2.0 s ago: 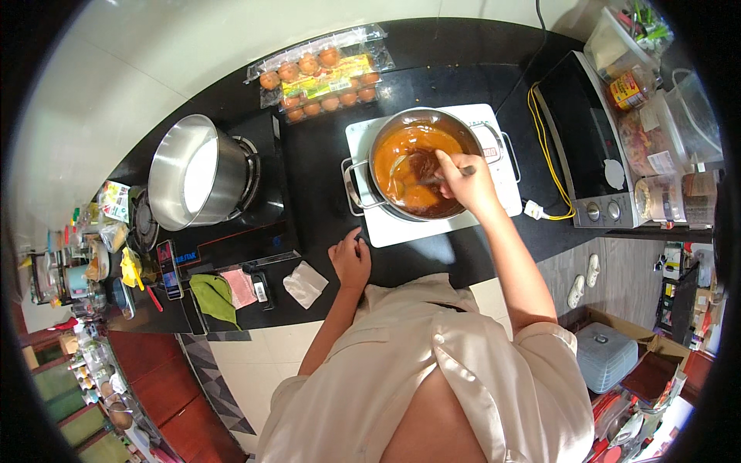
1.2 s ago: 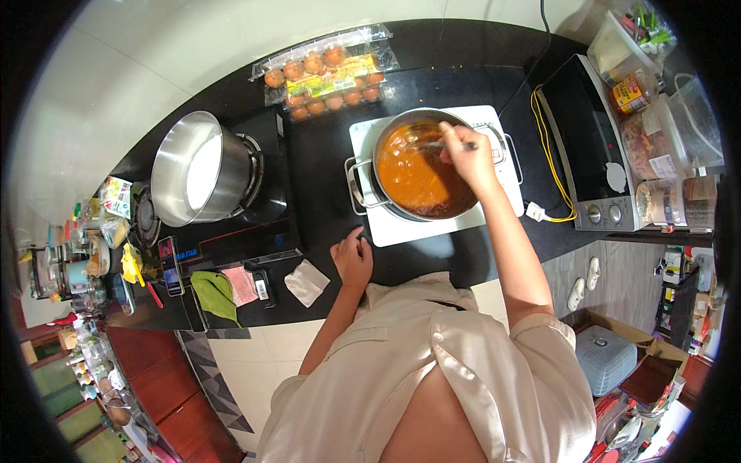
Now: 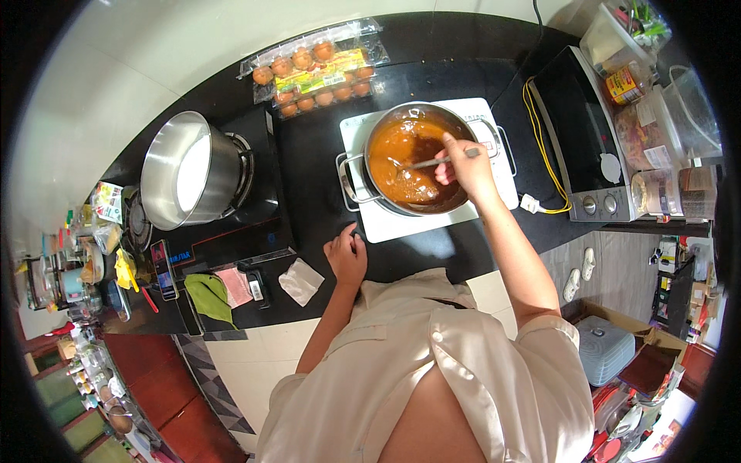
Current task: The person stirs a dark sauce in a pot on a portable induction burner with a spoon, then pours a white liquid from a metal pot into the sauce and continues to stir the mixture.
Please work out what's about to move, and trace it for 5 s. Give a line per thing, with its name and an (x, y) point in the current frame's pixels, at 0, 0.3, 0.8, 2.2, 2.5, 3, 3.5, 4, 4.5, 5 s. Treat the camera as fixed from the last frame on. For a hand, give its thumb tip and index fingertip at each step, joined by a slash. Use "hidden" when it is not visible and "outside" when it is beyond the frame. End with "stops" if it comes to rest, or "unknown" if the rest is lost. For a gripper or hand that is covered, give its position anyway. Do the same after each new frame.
long metal spoon: (431, 163) (459, 173) (456, 153) (439, 173) (433, 163) (461, 133) (424, 172) (466, 141) (440, 153) (443, 147)
left hand: (357, 237)/(355, 226) (357, 238)/(355, 227) (357, 237)/(355, 226) (356, 238)/(354, 227) (356, 238)/(354, 226) (357, 237)/(355, 226) (357, 237)/(356, 227) (358, 237)/(356, 226) (357, 237)/(356, 226) (366, 245)/(364, 242)
right hand: (448, 134)/(442, 157) (477, 135)/(475, 157) (474, 136)/(474, 156) (442, 136)/(446, 160) (436, 136)/(442, 153) (467, 111)/(472, 134) (417, 144)/(431, 156) (457, 130)/(472, 141) (456, 131)/(447, 152) (457, 130)/(456, 151)

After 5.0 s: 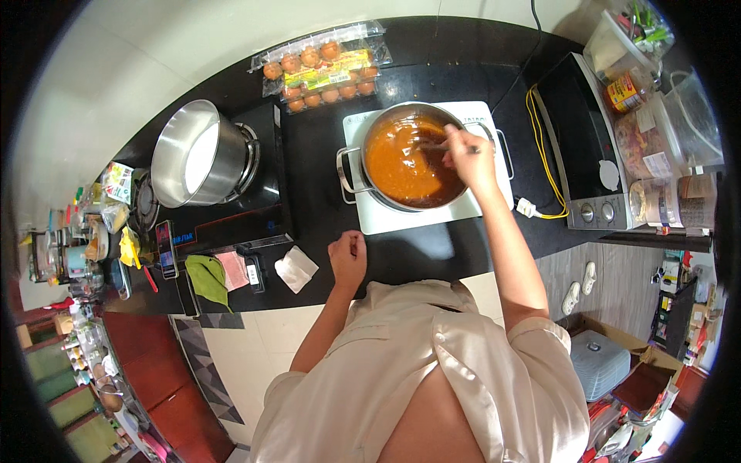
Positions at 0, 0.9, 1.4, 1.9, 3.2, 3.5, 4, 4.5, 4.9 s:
long metal spoon: (438, 146) (439, 147) (463, 173) (461, 183) (445, 191) (455, 185) (449, 186) stops
left hand: (361, 239)/(360, 237) (480, 257)/(481, 252) (491, 252)/(493, 237) (494, 245)/(495, 231) (502, 235)/(504, 221) stops
right hand: (451, 130)/(450, 151) (450, 134)/(454, 152) (491, 182)/(483, 184) (483, 211)/(481, 199) (470, 225)/(466, 209) (478, 218)/(473, 201) (474, 222)/(470, 205) stops

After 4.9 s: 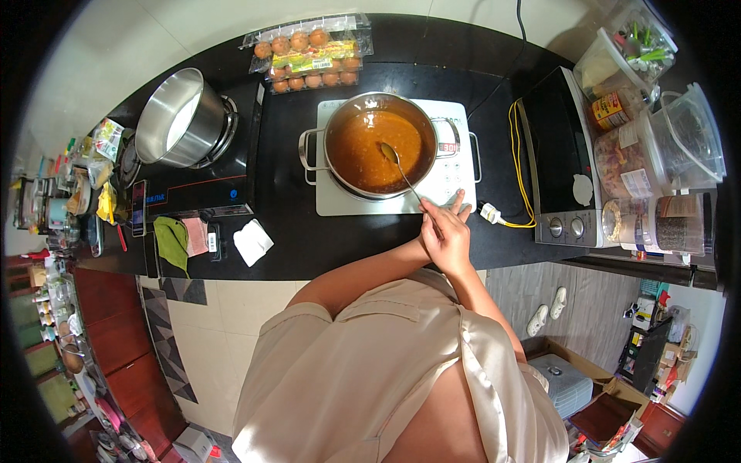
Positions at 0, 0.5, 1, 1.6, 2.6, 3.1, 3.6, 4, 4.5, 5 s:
long metal spoon: (408, 182) (408, 180) (430, 169) (389, 155) (406, 160) (402, 161) (407, 144) (400, 155) (412, 140) (409, 160)
steel pot of white liquid: (179, 118) (179, 118) (179, 118) (189, 117) (309, 78) (311, 76) (314, 75) (319, 76) stops
right hand: (429, 220)/(426, 200) (429, 218)/(426, 200) (442, 170)/(437, 168) (406, 153)/(401, 154) (423, 160)/(417, 161) (415, 157)/(409, 158) (412, 148)/(406, 149) (413, 150)/(406, 151) (425, 143)/(419, 145) (425, 153)/(420, 154)

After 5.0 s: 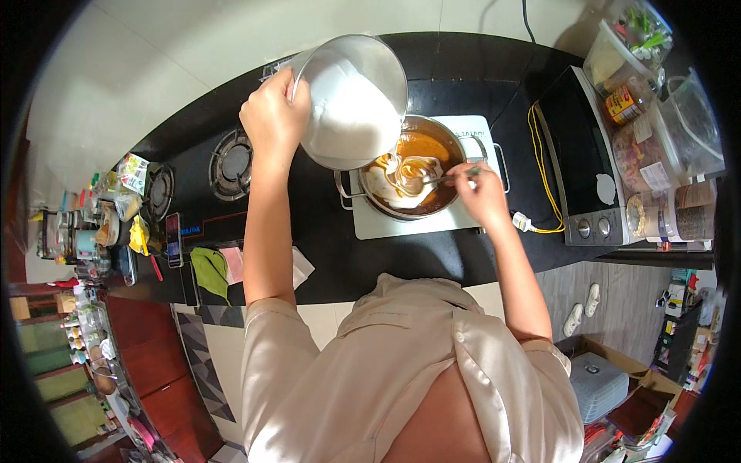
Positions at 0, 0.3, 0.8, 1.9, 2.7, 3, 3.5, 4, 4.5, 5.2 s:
long metal spoon: (441, 178) (440, 183) (443, 159) (429, 175) (447, 168) (438, 179) (450, 152) (422, 173) (455, 170) (446, 181)
left hand: (298, 77)/(294, 78) (297, 79)/(293, 77) (302, 77)/(296, 77) (302, 80)/(293, 90) (311, 82)/(302, 93) (310, 82)/(299, 95) (315, 81)/(300, 97) (319, 80)/(311, 89) stops
right hand: (456, 171)/(451, 171) (457, 168)/(452, 172) (454, 161)/(449, 164) (441, 170)/(437, 171) (456, 166)/(451, 166) (453, 167)/(447, 168) (461, 157)/(457, 159) (441, 166)/(434, 168) (463, 166)/(456, 168) (460, 170)/(455, 170)

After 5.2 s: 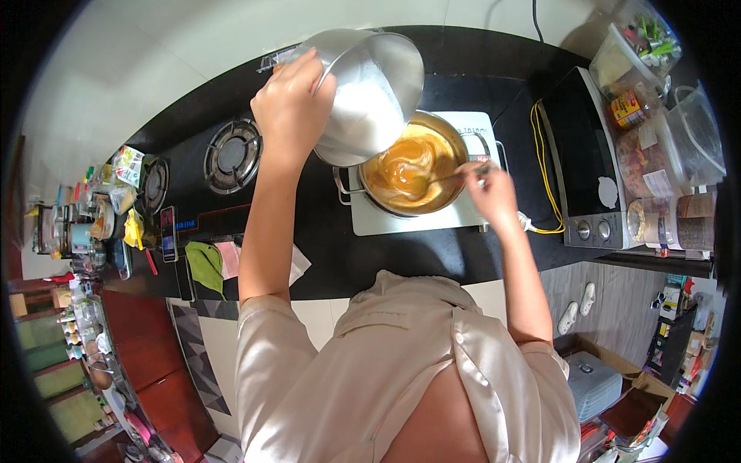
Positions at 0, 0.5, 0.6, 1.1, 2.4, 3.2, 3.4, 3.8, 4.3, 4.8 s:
long metal spoon: (447, 178) (414, 171) (434, 189) (463, 155) (455, 175) (465, 159) (423, 174) (419, 144) (439, 164) (435, 142)
right hand: (462, 167)/(457, 167) (429, 169)/(422, 169) (448, 177)/(441, 177) (469, 161)/(464, 159) (459, 172)/(452, 172) (469, 159)/(462, 159) (444, 169)/(436, 168) (431, 148)/(425, 144) (453, 165)/(447, 160) (452, 156)/(453, 157)

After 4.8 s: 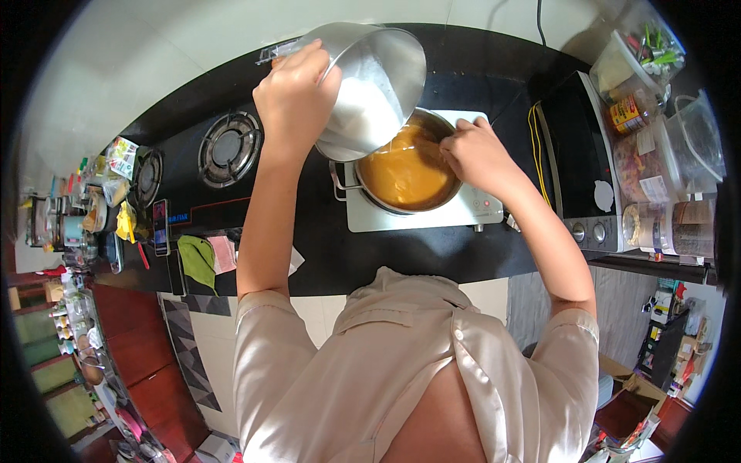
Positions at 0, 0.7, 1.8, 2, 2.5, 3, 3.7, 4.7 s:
long metal spoon: (433, 140) (408, 180) (439, 141) (457, 166) (410, 180) (444, 199) (451, 177) (454, 179)
right hand: (450, 154)/(450, 155) (422, 177)/(416, 177) (457, 153)/(458, 154) (471, 156)/(472, 155) (431, 174)/(421, 184) (460, 199)/(454, 198) (466, 183)/(460, 178) (470, 166)/(469, 162)

